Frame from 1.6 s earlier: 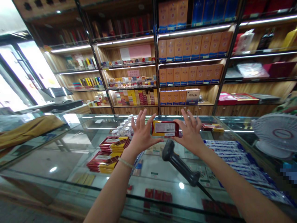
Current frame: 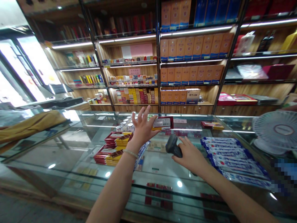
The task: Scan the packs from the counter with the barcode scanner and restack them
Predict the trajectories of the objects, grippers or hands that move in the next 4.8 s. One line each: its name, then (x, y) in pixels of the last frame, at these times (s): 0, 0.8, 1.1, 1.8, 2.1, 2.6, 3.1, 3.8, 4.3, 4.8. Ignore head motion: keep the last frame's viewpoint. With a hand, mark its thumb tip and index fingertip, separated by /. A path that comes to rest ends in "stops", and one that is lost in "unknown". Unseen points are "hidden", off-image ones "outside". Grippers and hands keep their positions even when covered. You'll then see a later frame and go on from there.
red and yellow snack pack: (162, 123) (160, 121) (160, 120) (161, 121) (161, 121) (158, 111) (136, 125) (117, 131) (99, 146) (99, 152)
black handheld barcode scanner: (179, 153) (191, 141) (190, 142) (185, 146) (184, 148) (183, 157) stops
left hand: (159, 131)/(157, 118) (158, 129)/(154, 116) (157, 129)/(154, 116) (158, 129)/(154, 116) (159, 129)/(154, 116) (158, 121)/(151, 107) (139, 134)/(132, 120) (114, 139)/(117, 130) (103, 138)/(99, 144) (89, 140)/(92, 144)
right hand: (174, 156)/(176, 149) (181, 141)/(180, 142) (180, 144)/(179, 142) (179, 149)/(183, 143) (175, 152)/(182, 142) (171, 127)/(172, 116) (141, 131)/(146, 114) (118, 140)/(126, 123) (102, 154)/(112, 134) (112, 154)/(120, 138)

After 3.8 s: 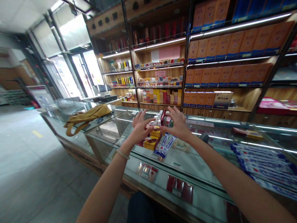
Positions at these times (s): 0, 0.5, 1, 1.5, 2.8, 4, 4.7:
red and yellow snack pack: (163, 119) (151, 127) (148, 132) (150, 138) (149, 139) (150, 132) (150, 132)
left hand: (155, 126)/(155, 120) (148, 124)/(145, 128) (137, 124)/(138, 128) (142, 132)/(139, 136) (142, 134)/(139, 138) (152, 128)/(151, 120) (183, 121)/(181, 113)
right hand: (159, 126)/(163, 116) (147, 135)/(152, 123) (152, 137)/(156, 127) (152, 144)/(158, 135) (152, 143)/(157, 138) (163, 138)/(164, 126) (198, 127)/(198, 118)

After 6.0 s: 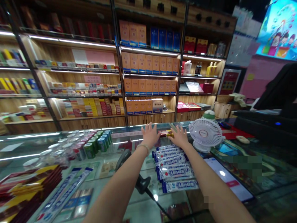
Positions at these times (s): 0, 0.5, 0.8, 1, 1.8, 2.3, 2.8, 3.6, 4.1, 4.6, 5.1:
red and yellow snack pack: (165, 133) (166, 132) (166, 133) (165, 133) (151, 123) (132, 131) (131, 134) (115, 146) (122, 148) (128, 146) (128, 149)
left hand: (161, 132)/(156, 125) (163, 137)/(158, 134) (164, 137)/(159, 136) (162, 137)/(159, 137) (145, 128)/(141, 130) (122, 137)/(120, 138) (125, 146)/(115, 129) (126, 147)/(119, 135) (130, 159)/(122, 136) (129, 161)/(113, 128) (126, 158)/(125, 140)
right hand: (169, 137)/(171, 129) (171, 137)/(175, 133) (172, 137)/(174, 135) (172, 137)/(174, 137) (160, 128)/(161, 128) (142, 136)/(141, 134) (142, 138)/(142, 140) (118, 163)/(120, 154) (134, 154)/(137, 134) (138, 150)/(141, 137) (137, 152)/(140, 139)

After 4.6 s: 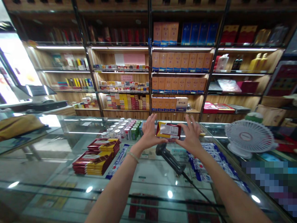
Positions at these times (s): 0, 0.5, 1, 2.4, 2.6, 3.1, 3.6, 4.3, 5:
red and yellow snack pack: (168, 131) (168, 133) (163, 132) (158, 127) (158, 128) (159, 128) (160, 128) (169, 131) (179, 130)
black handheld barcode scanner: (169, 159) (169, 159) (169, 159) (182, 148) (183, 147) (169, 153) (166, 156) (171, 160) (171, 160)
left hand: (168, 143)/(156, 115) (165, 141)/(164, 126) (160, 139)/(160, 125) (156, 134)/(154, 122) (156, 134)/(155, 122) (156, 135)/(155, 122) (157, 135)/(157, 122) (166, 139)/(164, 125) (168, 133)/(166, 126)
right hand: (174, 137)/(178, 126) (173, 138)/(176, 128) (169, 139)/(176, 123) (175, 152)/(177, 152) (175, 153)/(178, 154) (167, 157)/(170, 153) (159, 162)/(166, 150) (172, 140)/(174, 125) (174, 137)/(179, 123)

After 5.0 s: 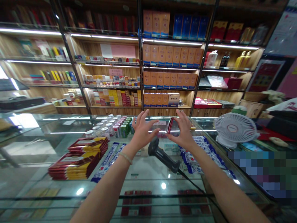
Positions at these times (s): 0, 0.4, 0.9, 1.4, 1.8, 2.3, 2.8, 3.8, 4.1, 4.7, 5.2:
red and yellow snack pack: (170, 126) (163, 130) (163, 127) (166, 125) (164, 123) (151, 122) (103, 135) (81, 159) (77, 154) stops
left hand: (159, 129)/(158, 122) (164, 132)/(159, 134) (154, 123)/(152, 127) (157, 133)/(154, 116) (154, 128)/(153, 115) (137, 130)/(135, 114) (75, 149)/(75, 131) (54, 174)/(63, 155) (71, 158)/(76, 136) (129, 132)/(128, 120) (172, 121)/(167, 113)
right hand: (166, 133)/(170, 118) (162, 137)/(164, 125) (168, 133)/(172, 121) (172, 132)/(175, 121) (172, 129)/(175, 118) (157, 130)/(162, 116) (104, 148)/(111, 130) (74, 176)/(88, 154) (90, 165)/(94, 141) (149, 135)/(152, 123) (186, 123)/(190, 115)

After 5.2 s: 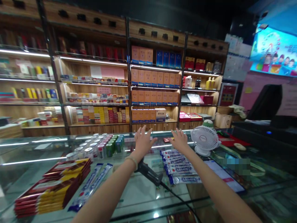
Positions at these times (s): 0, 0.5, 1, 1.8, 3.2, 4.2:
red and yellow snack pack: (168, 140) (168, 140) (171, 139) (169, 141) (145, 138) hidden
left hand: (156, 137)/(152, 130) (166, 138)/(160, 132) (170, 142)/(163, 139) (167, 140)/(162, 141) (144, 146)/(139, 132) unknown
right hand: (169, 138)/(172, 130) (174, 139)/(177, 134) (175, 142)/(178, 138) (173, 140)/(175, 144) (153, 138)/(153, 141) (152, 147)/(151, 135)

